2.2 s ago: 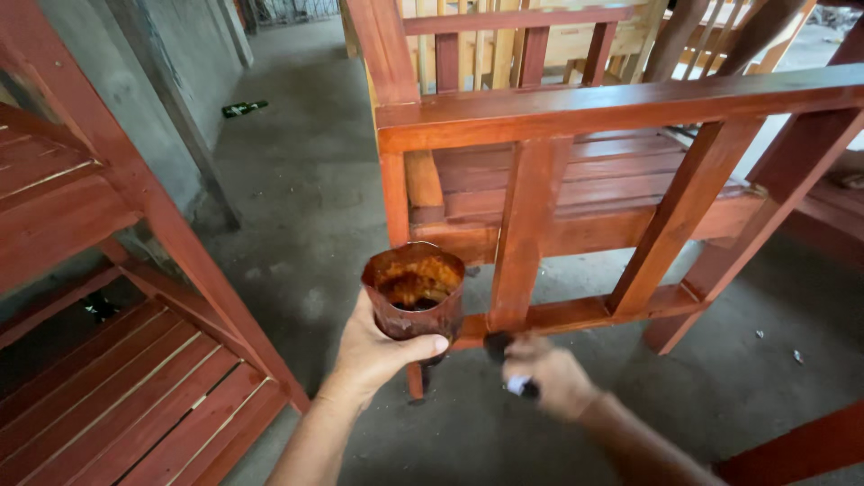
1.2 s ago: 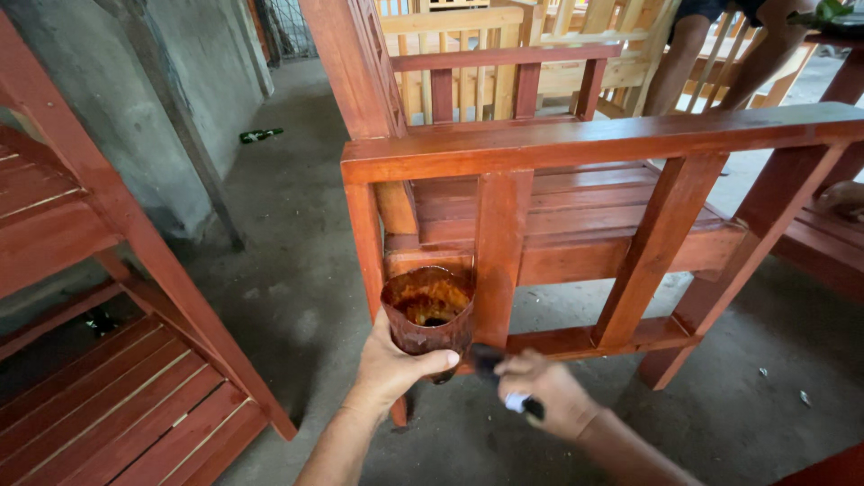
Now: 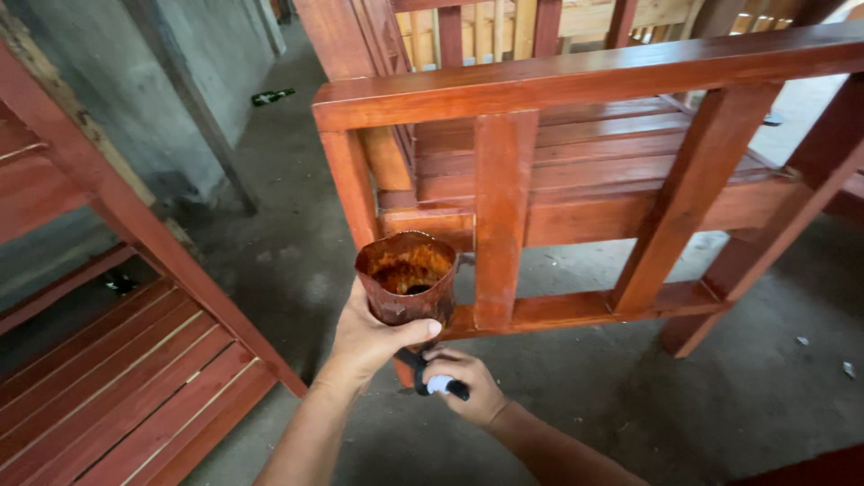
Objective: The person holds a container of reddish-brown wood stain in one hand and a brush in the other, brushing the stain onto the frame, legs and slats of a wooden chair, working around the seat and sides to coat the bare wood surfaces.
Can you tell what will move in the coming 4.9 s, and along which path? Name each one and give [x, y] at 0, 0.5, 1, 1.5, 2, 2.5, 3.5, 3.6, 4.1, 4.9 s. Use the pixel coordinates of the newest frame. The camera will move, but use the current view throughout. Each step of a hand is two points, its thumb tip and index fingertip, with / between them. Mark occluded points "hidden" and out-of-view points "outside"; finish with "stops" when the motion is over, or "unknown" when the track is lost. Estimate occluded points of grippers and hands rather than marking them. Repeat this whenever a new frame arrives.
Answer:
cut plastic stain container: [408, 282] [422, 294] [504, 288] [532, 288] [538, 288] [525, 295] [549, 331] [549, 331] [542, 327] [508, 325]
black paintbrush with white wrap: [432, 378] [489, 369] [576, 360] [665, 348] [796, 336] [649, 348] [583, 345] [606, 337] [690, 276] [558, 307]
left hand: [433, 325]/[397, 263] [447, 339]/[411, 271] [526, 337]/[487, 260] [554, 333]/[516, 261] [558, 331]/[521, 264] [544, 340]/[501, 269] [568, 388]/[528, 296] [571, 384]/[527, 299] [560, 372]/[525, 307] [525, 367]/[493, 305]
right hand: [438, 390]/[427, 378] [488, 380]/[483, 368] [580, 370]/[573, 360] [674, 359]/[669, 346] [788, 334]/[801, 327] [644, 351]/[647, 345] [600, 358]/[580, 351] [626, 354]/[603, 348] [676, 295]/[707, 253] [571, 315]/[563, 297]

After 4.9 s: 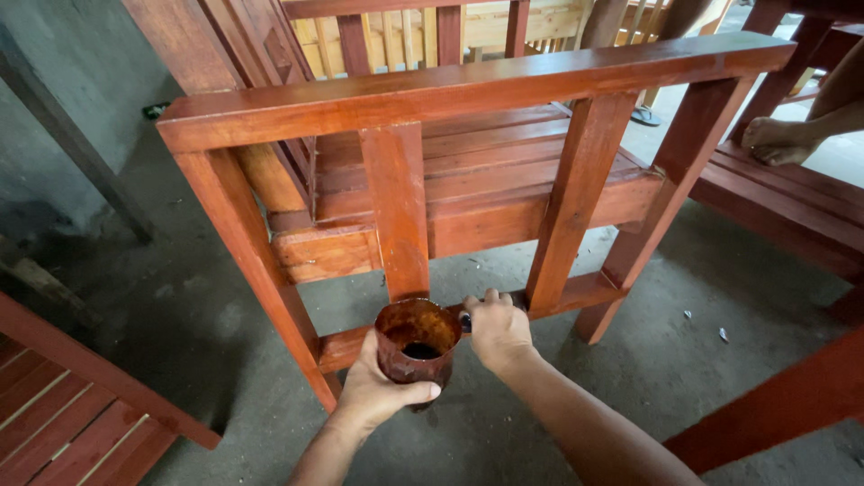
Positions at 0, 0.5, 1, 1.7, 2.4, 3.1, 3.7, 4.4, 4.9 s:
cut plastic stain container: [417, 346] [402, 336] [403, 340] [423, 333] [371, 338] [290, 366] [320, 345] [326, 333] [329, 332]
black paintbrush with white wrap: [470, 319] [456, 314] [484, 352] [637, 335] [530, 351] [352, 406] [484, 354] [497, 330] [467, 320]
left hand: [435, 387]/[403, 325] [422, 379]/[388, 320] [422, 384]/[389, 317] [440, 375]/[408, 305] [392, 382]/[355, 312] [312, 415]/[279, 337] [343, 386]/[309, 321] [353, 369]/[315, 309] [355, 370]/[320, 311]
right hand: [482, 326]/[474, 309] [471, 314]/[464, 300] [485, 365]/[479, 352] [630, 339]/[635, 335] [523, 360]/[523, 350] [329, 413]/[335, 396] [479, 362]/[486, 354] [494, 330]/[500, 322] [464, 319]/[475, 303]

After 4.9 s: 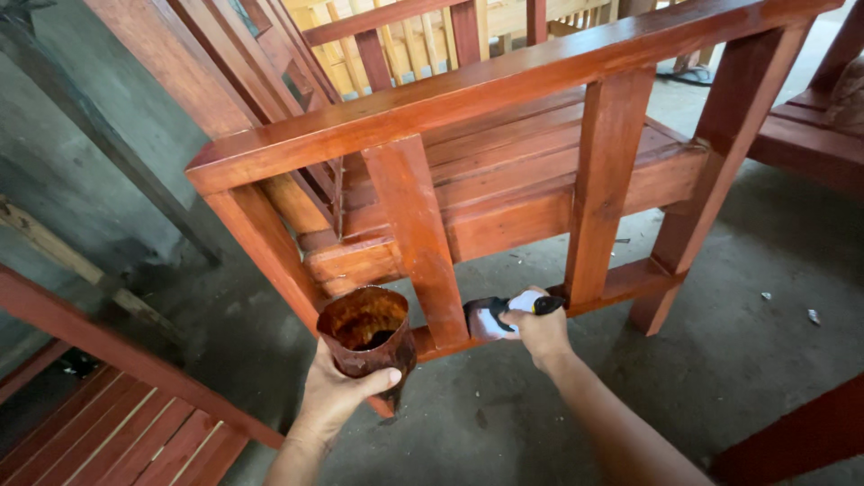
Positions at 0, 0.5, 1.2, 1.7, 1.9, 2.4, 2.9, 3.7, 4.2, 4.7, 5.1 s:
cut plastic stain container: [369, 337] [372, 337] [371, 337] [353, 341] [345, 344] [346, 335] [361, 324] [389, 339] [415, 353] [426, 352] [400, 343]
black paintbrush with white wrap: [509, 315] [511, 311] [506, 307] [452, 377] [408, 351] [457, 345] [458, 292] [472, 324] [423, 360] [452, 354] [465, 289]
left hand: [395, 373]/[359, 317] [398, 373]/[364, 316] [396, 371]/[361, 318] [379, 376]/[344, 325] [371, 378]/[333, 325] [372, 374]/[335, 315] [386, 360]/[348, 300] [415, 377]/[370, 314] [437, 400]/[391, 322] [447, 393]/[422, 340] [421, 377]/[386, 332]
right hand: [506, 314]/[516, 297] [508, 312]/[515, 299] [498, 310]/[507, 303] [457, 388]/[454, 379] [415, 360]/[403, 344] [475, 354]/[458, 350] [472, 325]/[460, 315] [494, 334]/[468, 328] [441, 364]/[418, 364] [480, 373]/[454, 366] [472, 320]/[467, 317]

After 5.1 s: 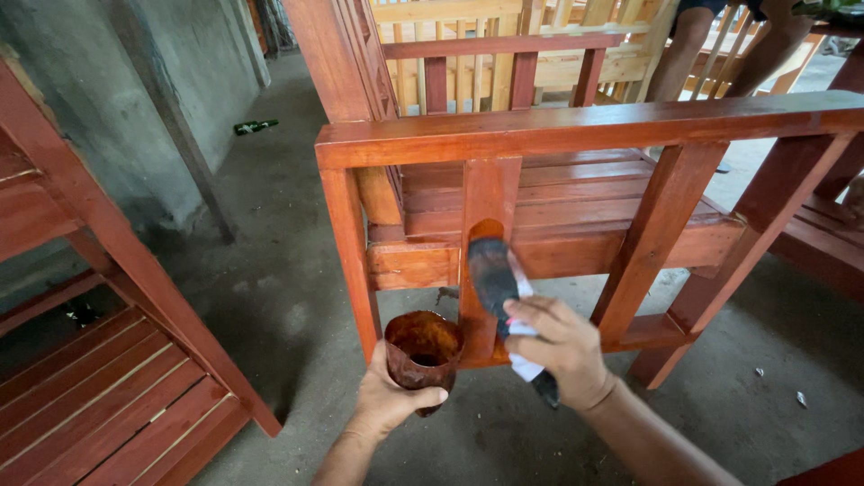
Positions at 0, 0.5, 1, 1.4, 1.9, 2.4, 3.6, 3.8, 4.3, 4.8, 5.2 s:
cut plastic stain container: [424, 355] [409, 355] [416, 337] [425, 320] [416, 321] [414, 336] [414, 322] [413, 323] [419, 323] [409, 332] [409, 335]
black paintbrush with white wrap: [513, 315] [505, 388] [507, 329] [538, 236] [544, 265] [516, 376] [555, 266] [573, 237] [536, 257] [494, 377] [503, 387]
left hand: [441, 392]/[409, 342] [429, 391]/[395, 336] [433, 375]/[398, 320] [443, 356]/[410, 312] [432, 360]/[396, 319] [432, 371]/[397, 322] [434, 360]/[400, 302] [434, 359]/[400, 309] [438, 353]/[400, 309] [430, 369]/[395, 318] [429, 371]/[396, 318]
right hand: [513, 344]/[512, 340] [512, 419]/[506, 410] [528, 343]/[507, 335] [560, 263]/[540, 249] [553, 297]/[546, 285] [531, 416]/[525, 409] [560, 299]/[553, 285] [579, 266]/[577, 261] [540, 288]/[539, 278] [507, 409]/[499, 403] [515, 411]/[507, 402]

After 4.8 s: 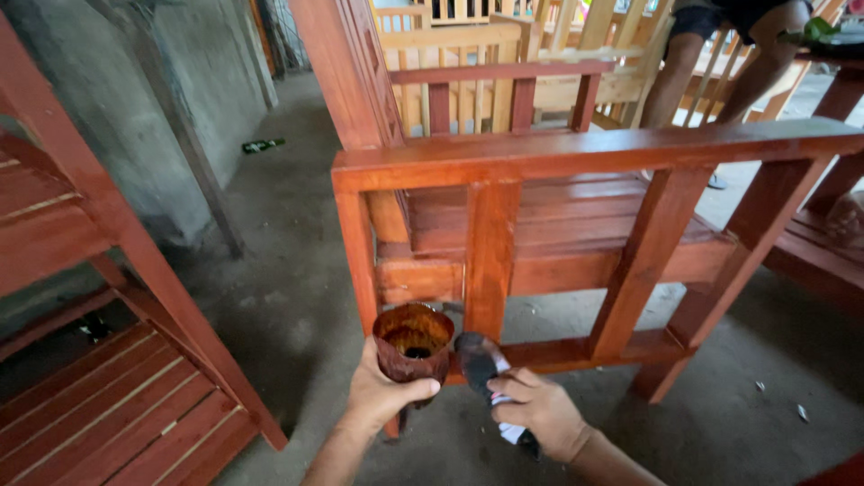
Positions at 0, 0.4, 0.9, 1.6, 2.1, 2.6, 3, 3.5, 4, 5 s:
cut plastic stain container: [413, 347] [414, 350] [385, 355] [364, 360] [361, 375] [342, 378] [340, 380] [339, 380] stops
black paintbrush with white wrap: [497, 392] [505, 401] [452, 351] [426, 301] [438, 322] [435, 359] [427, 315] [435, 334] [449, 316] [436, 334]
left hand: [434, 383]/[400, 333] [433, 385]/[400, 334] [408, 392]/[375, 338] [388, 392]/[356, 344] [383, 408]/[351, 355] [369, 404]/[338, 350] [368, 411]/[336, 357] [367, 403]/[329, 365] [366, 406]/[330, 358] [361, 412]/[325, 355]
right hand: [510, 424]/[501, 418] [517, 426]/[510, 417] [460, 379]/[448, 357] [419, 318]/[408, 307] [420, 352]/[420, 351] [422, 380]/[420, 377] [423, 327]/[413, 319] [420, 359]/[416, 357] [442, 337]/[435, 319] [429, 351]/[427, 335]

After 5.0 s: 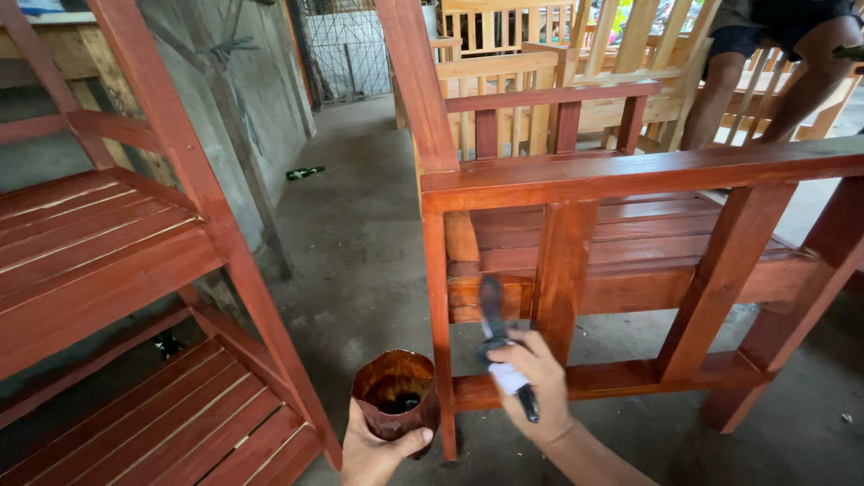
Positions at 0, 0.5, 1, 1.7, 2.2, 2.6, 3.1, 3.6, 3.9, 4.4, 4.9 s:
cut plastic stain container: [397, 397] [398, 401] [404, 395] [403, 392] [396, 394] [410, 385] [401, 381] [413, 366] [414, 352] [411, 359] [405, 362]
black paintbrush with white wrap: [504, 352] [538, 367] [543, 364] [499, 318] [539, 368] [498, 376] [515, 361] [494, 291] [498, 255] [517, 255] [492, 279]
left hand: [426, 430]/[387, 373] [426, 432]/[384, 377] [432, 430]/[393, 374] [431, 424]/[394, 374] [424, 427]/[384, 371] [438, 418]/[398, 364] [431, 412]/[390, 360] [441, 400]/[402, 339] [440, 381]/[404, 324] [438, 388]/[398, 333] [435, 393]/[395, 340]
right hand: [496, 370]/[495, 353] [527, 385]/[528, 366] [531, 379]/[537, 361] [491, 338]/[495, 324] [524, 381]/[531, 362] [485, 393]/[493, 379] [518, 386]/[508, 364] [511, 309]/[492, 298] [503, 275]/[491, 260] [506, 262]/[526, 251] [506, 299]/[494, 285]

